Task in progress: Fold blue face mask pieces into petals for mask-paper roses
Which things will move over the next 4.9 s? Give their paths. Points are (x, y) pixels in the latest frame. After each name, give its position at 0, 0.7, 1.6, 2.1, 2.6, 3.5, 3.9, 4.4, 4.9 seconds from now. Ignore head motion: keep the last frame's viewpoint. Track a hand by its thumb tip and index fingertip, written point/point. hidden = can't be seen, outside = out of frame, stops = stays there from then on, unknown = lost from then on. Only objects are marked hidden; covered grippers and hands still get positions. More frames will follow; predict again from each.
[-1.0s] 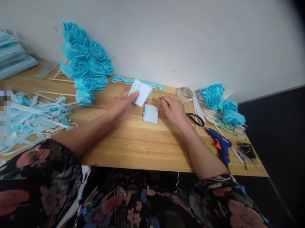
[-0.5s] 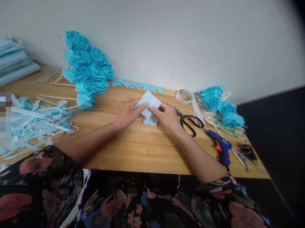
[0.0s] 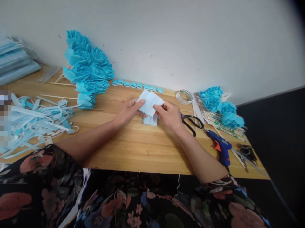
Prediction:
thin stack of blue mask squares: (145, 101) (136, 93) (142, 96) (147, 104) (147, 106) (148, 104) (143, 101) (136, 95) (135, 95)
pale blue mask square: (152, 104) (152, 113) (152, 116) (152, 117) hidden hidden hidden hidden hidden
left hand: (148, 100)/(149, 105) (135, 90)/(135, 93) (141, 94)/(142, 96) (146, 102)/(145, 104) (147, 104)/(145, 108) (150, 103)/(149, 106) (147, 100)/(145, 103) (138, 93)/(138, 96) (139, 92)/(141, 99)
right hand: (154, 105)/(158, 112) (153, 113)/(154, 99) (153, 114)/(151, 102) (154, 115)/(150, 104) (155, 112)/(155, 115) (153, 107)/(157, 110) (157, 102)/(159, 106) (159, 104)/(156, 104) (158, 108)/(152, 105)

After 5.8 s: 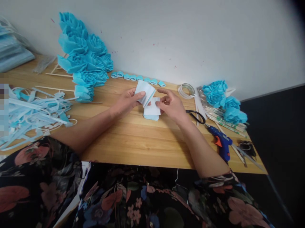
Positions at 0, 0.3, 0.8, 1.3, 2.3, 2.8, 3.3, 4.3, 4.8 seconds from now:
thin stack of blue mask squares: (145, 92) (144, 93) (142, 91) (151, 107) (149, 99) (146, 96) (138, 88) (151, 103) (152, 108)
pale blue mask square: hidden hidden hidden hidden hidden (154, 97) (155, 105) (155, 114) hidden
left hand: (149, 91)/(149, 95) (147, 91)/(147, 94) (145, 89)/(145, 91) (151, 105)/(145, 109) (153, 99)/(146, 103) (148, 92)/(146, 101) (137, 82)/(138, 91) (152, 100)/(145, 109) (153, 106)/(146, 112)
right hand: (156, 103)/(157, 91) (157, 105)/(156, 94) (158, 107)/(155, 97) (160, 107)/(156, 98) (150, 104)/(156, 105) (157, 99)/(160, 104) (160, 103)/(164, 110) (159, 108)/(162, 112) (163, 99)/(157, 99)

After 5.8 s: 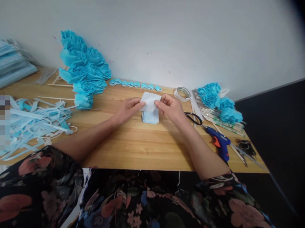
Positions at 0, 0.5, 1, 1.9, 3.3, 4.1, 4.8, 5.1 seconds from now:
thick stack of blue mask squares: (150, 117) (150, 117) (150, 117) (153, 115) (149, 108) (148, 112) (150, 105) (147, 109)
thin stack of blue mask squares: (150, 102) (153, 108) (153, 111) hidden hidden hidden hidden hidden
left hand: (148, 103)/(141, 110) (140, 93)/(142, 101) (144, 101)/(146, 109) (150, 122)/(151, 124) (148, 113)/(148, 105) (146, 112)/(149, 99) (149, 108)/(146, 107) (148, 106)/(144, 108)
right hand: (153, 102)/(160, 106) (155, 106)/(163, 108) (156, 110)/(162, 111) (153, 112)/(153, 108) (144, 111)/(145, 98) (147, 108)/(152, 111) (154, 101)/(160, 108) (149, 107)/(157, 110)

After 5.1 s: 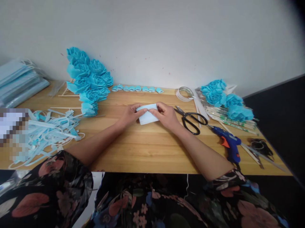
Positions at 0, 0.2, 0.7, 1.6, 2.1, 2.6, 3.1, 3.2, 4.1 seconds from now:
thick stack of blue mask squares: (148, 113) (146, 111) (149, 116) (151, 112) (152, 111) (149, 112) (150, 107) (151, 106) (153, 103)
left hand: (149, 110)/(146, 112) (147, 108)/(144, 109) (147, 111)/(147, 113) (151, 111)/(149, 113) (151, 112)/(144, 117) (148, 108)/(143, 112) (149, 106)/(146, 107) (149, 104)/(148, 103) (146, 99)/(147, 104)
right hand: (150, 110)/(158, 114) (147, 114)/(153, 114) (150, 111)/(151, 109) (152, 108)/(154, 110) (154, 107)/(154, 109) (150, 112)/(152, 111) (156, 108)/(160, 111) (157, 107)/(159, 110) (152, 109)/(154, 106)

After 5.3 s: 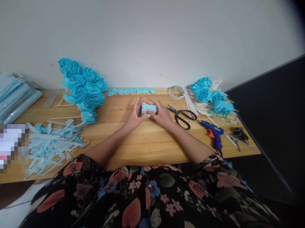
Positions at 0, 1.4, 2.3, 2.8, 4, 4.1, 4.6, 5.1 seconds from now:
left hand: (149, 114)/(142, 96) (144, 108)/(140, 109) (145, 115)/(147, 112) (147, 115)/(146, 115) (143, 110)/(144, 108) (143, 110)/(143, 109) (142, 115)/(144, 118) (141, 106)/(143, 103)
right hand: (148, 113)/(147, 99) (146, 111)/(149, 110) (145, 114)/(142, 109) (147, 113)/(142, 108) (151, 109)/(149, 107) (152, 111)/(150, 108) (150, 107)/(148, 111) (148, 111)/(147, 111)

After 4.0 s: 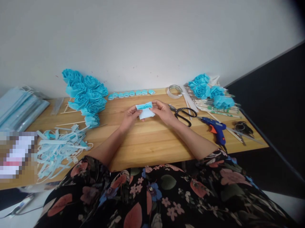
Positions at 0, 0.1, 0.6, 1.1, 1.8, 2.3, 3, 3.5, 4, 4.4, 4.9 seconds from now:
left hand: (143, 110)/(144, 109) (143, 111)/(143, 110) (142, 116)/(145, 119) (140, 107)/(143, 104) (144, 111)/(142, 112) unknown
right hand: (150, 110)/(149, 107) (152, 111)/(150, 108) (149, 108)/(148, 112) (148, 111)/(148, 112) (147, 112)/(148, 114) (149, 109)/(147, 110) (151, 102)/(151, 109) (147, 113)/(147, 110) (147, 116)/(142, 110) (147, 112)/(147, 111) (146, 111)/(148, 106)

